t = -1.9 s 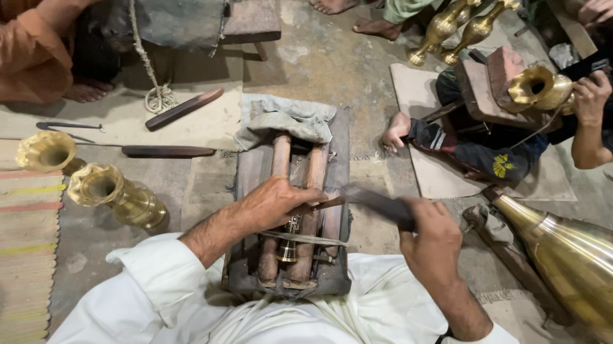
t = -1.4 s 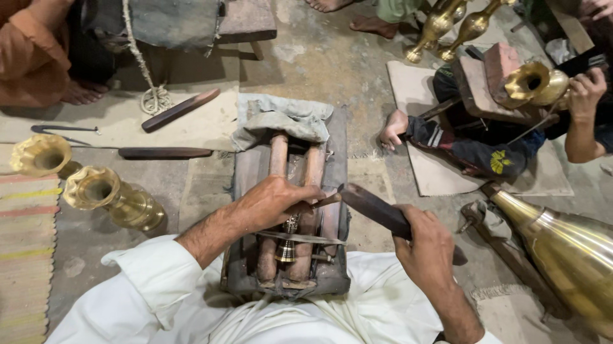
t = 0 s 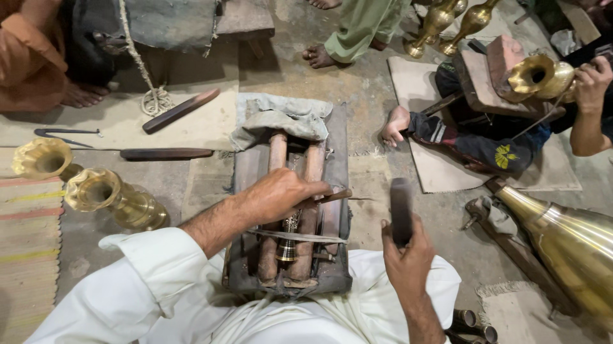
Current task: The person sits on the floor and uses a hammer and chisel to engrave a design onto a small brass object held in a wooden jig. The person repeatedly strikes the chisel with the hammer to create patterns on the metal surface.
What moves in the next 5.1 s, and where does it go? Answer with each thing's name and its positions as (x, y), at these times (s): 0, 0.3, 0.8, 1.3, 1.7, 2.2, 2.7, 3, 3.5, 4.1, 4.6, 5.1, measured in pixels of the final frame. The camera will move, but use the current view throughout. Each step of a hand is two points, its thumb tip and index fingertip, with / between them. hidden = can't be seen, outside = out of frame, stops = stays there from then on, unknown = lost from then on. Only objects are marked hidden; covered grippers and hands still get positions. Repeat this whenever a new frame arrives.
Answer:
dark wooden striking stick: (401, 218) (399, 212) (391, 218) (399, 215) (395, 217) (411, 216) (386, 220) (371, 225) (367, 217) (358, 170) (367, 139) (370, 136)
small metal chisel: (330, 198) (330, 198) (330, 200) (328, 200) (326, 200) (330, 196) (328, 199) (319, 173) (276, 185) (275, 195) (275, 203) hidden
left hand: (313, 204)/(327, 191) (310, 205)/(326, 191) (303, 205)/(325, 192) (297, 204)/(327, 191) (298, 204)/(326, 192) (300, 201)/(328, 188) (305, 206)/(328, 194) (308, 192)/(318, 169) (288, 195)/(279, 184) (288, 196)/(274, 191) (293, 197)/(282, 188) (291, 195)/(278, 181)
right hand: (383, 231)/(395, 213) (392, 223)/(402, 203) (390, 224)/(400, 206) (395, 222)/(406, 206) (400, 230)/(408, 209) (390, 225)/(404, 212) (391, 236)/(395, 214) (359, 246)/(364, 229) (359, 241)/(361, 228) (366, 179)/(353, 156) (352, 141)/(336, 130) (358, 137)/(343, 125)

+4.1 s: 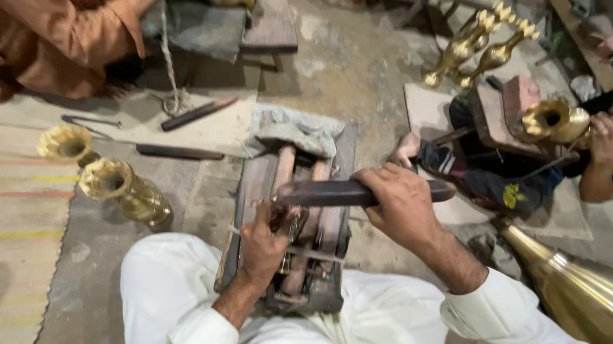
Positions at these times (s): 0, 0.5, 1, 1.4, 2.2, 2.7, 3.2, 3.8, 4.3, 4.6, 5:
dark wooden striking stick: (362, 193) (374, 165) (378, 162) (387, 165) (368, 164) (391, 167) (389, 177) (394, 193) (307, 201) (301, 205) (307, 196)
small metal chisel: (278, 208) (277, 216) hidden hidden (285, 206) hidden hidden hidden (233, 207) (221, 214) (230, 201)
left hand: (291, 211)/(278, 204) (295, 212)/(285, 203) (294, 210)/(283, 194) (295, 211)/(286, 202) (295, 211)/(287, 199) (295, 214)/(287, 203) (298, 219)/(293, 200) (297, 225)/(292, 212) (255, 217)/(242, 205) (239, 226)/(229, 213) (245, 220)/(240, 199)
right hand: (369, 203)/(359, 179) (359, 165)/(345, 153) (366, 162)/(352, 148) (371, 163)/(365, 154) (377, 168)/(368, 153) (382, 173)/(369, 159) (383, 176)/(376, 165) (388, 185)/(382, 176) (292, 216)/(297, 191) (280, 217)/(301, 206) (293, 213)/(308, 194)

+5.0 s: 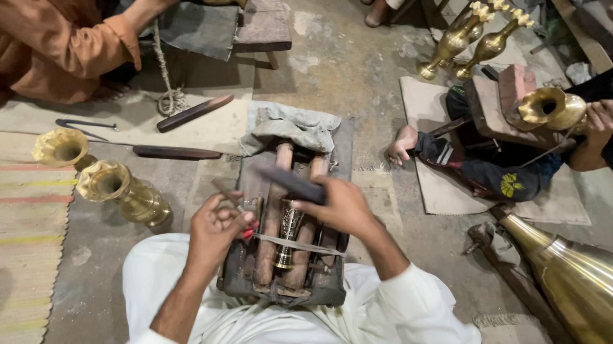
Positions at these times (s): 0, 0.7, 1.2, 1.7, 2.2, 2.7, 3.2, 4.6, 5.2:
dark wooden striking stick: (308, 190) (368, 239) (387, 222) (375, 228) (383, 227) (382, 230) (407, 227) (396, 235) (365, 225)
small metal chisel: (232, 199) (333, 203) (335, 202) (337, 203) (336, 204) (336, 204) (337, 204) (337, 199) (313, 198)
left hand: (248, 216)/(241, 195) (312, 208)/(334, 195) (308, 201)/(333, 195) (318, 212)/(334, 197) (309, 203)/(334, 195) (316, 211)/(333, 197) (313, 209)/(334, 196) (315, 208)/(333, 193) (305, 213)/(312, 194)
right hand: (296, 208)/(310, 188) (354, 256)/(359, 241) (370, 234)/(378, 224) (362, 240)/(371, 232) (369, 238)/(383, 227) (381, 243)/(394, 224) (386, 239)/(398, 226) (395, 246)/(399, 223) (356, 241)/(364, 228)

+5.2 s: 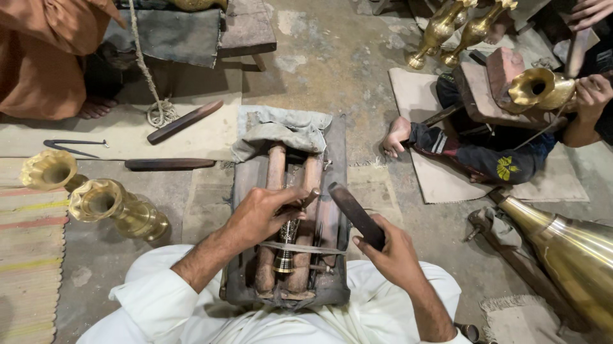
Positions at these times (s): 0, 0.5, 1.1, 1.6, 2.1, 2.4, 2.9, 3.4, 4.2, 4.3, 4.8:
dark wooden striking stick: (364, 223) (389, 203) (397, 185) (397, 202) (395, 201) (411, 182) (378, 205) (381, 175) (384, 168) (371, 165) (383, 165)
small metal chisel: (307, 201) (312, 201) (314, 201) (315, 201) (315, 202) (312, 197) (291, 199) stops
left hand: (301, 216)/(306, 196) (298, 213)/(310, 193) (304, 216)/(310, 195) (301, 217)/(311, 197) (299, 215)/(312, 196) (301, 212)/(309, 191) (292, 215)/(287, 194) stops
right hand: (356, 240)/(364, 225) (395, 215)/(388, 191) (399, 208)/(397, 181) (402, 209)/(400, 182) (404, 214)/(400, 189) (408, 205)/(409, 182) (377, 218)/(377, 199) (381, 182)/(367, 161) (377, 175)/(368, 153) (378, 175)/(369, 153) (384, 180)/(374, 152)

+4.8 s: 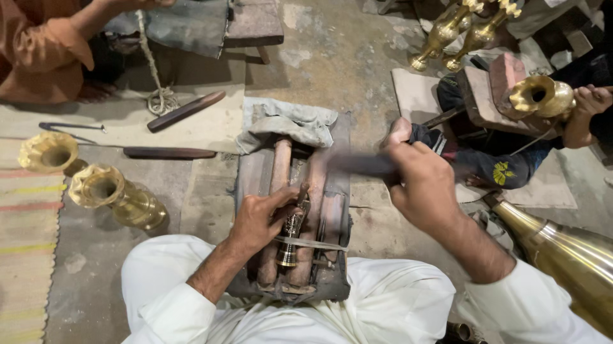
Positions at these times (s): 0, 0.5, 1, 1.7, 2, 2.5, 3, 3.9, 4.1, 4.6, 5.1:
dark wooden striking stick: (393, 166) (395, 170) (360, 170) (363, 155) (375, 153) (372, 156) (356, 157) (359, 152) (362, 163) (312, 190) (330, 184)
small metal chisel: (302, 195) (283, 191) (274, 203) (279, 200) (277, 200) (276, 200) (281, 200) (273, 197) (246, 201) (234, 205) (272, 198)
left hand: (297, 210)/(297, 188) (290, 201)/(285, 191) (286, 212)/(278, 201) (285, 215)/(279, 200) (289, 214)/(282, 200) (288, 214)/(280, 200) (288, 215)/(281, 199) (286, 211)/(278, 199) (268, 210)/(258, 199) (253, 220)/(243, 205) (281, 215)/(281, 197)
right hand: (392, 181)/(384, 153) (390, 181)/(378, 161) (362, 179)/(347, 155) (366, 157)/(351, 148) (363, 156)/(352, 146) (368, 158)/(352, 147) (368, 166)/(354, 151) (347, 152)/(332, 139) (357, 173)/(344, 158) (289, 204)/(307, 193) (327, 209)/(334, 186)

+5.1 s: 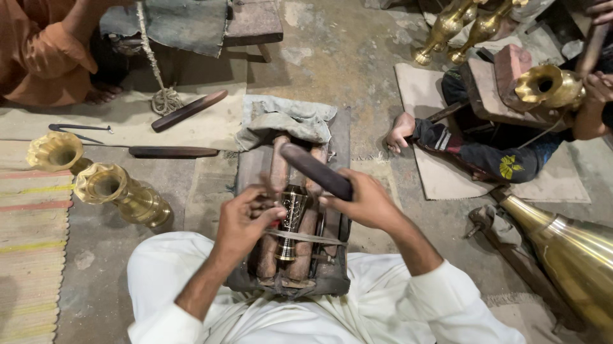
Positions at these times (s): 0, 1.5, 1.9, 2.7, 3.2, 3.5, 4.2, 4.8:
dark wooden striking stick: (328, 179) (392, 211) (395, 211) (401, 209) (381, 221) (376, 221) (388, 215) (391, 214)
small metal chisel: (270, 193) (312, 207) (310, 208) (309, 211) (297, 193) (318, 206) stops
left hand: (279, 210)/(279, 192) (298, 218)/(310, 203) (297, 219)/(309, 203) (296, 221)/(308, 207) (295, 211)/(299, 188) (306, 220)/(314, 201) stops
right hand: (324, 203)/(332, 181) (396, 220)/(391, 193) (397, 219)/(392, 193) (400, 220)/(401, 194) (386, 235)/(385, 214) (372, 233)/(379, 216) (389, 220)/(392, 199) (390, 221)/(391, 199)

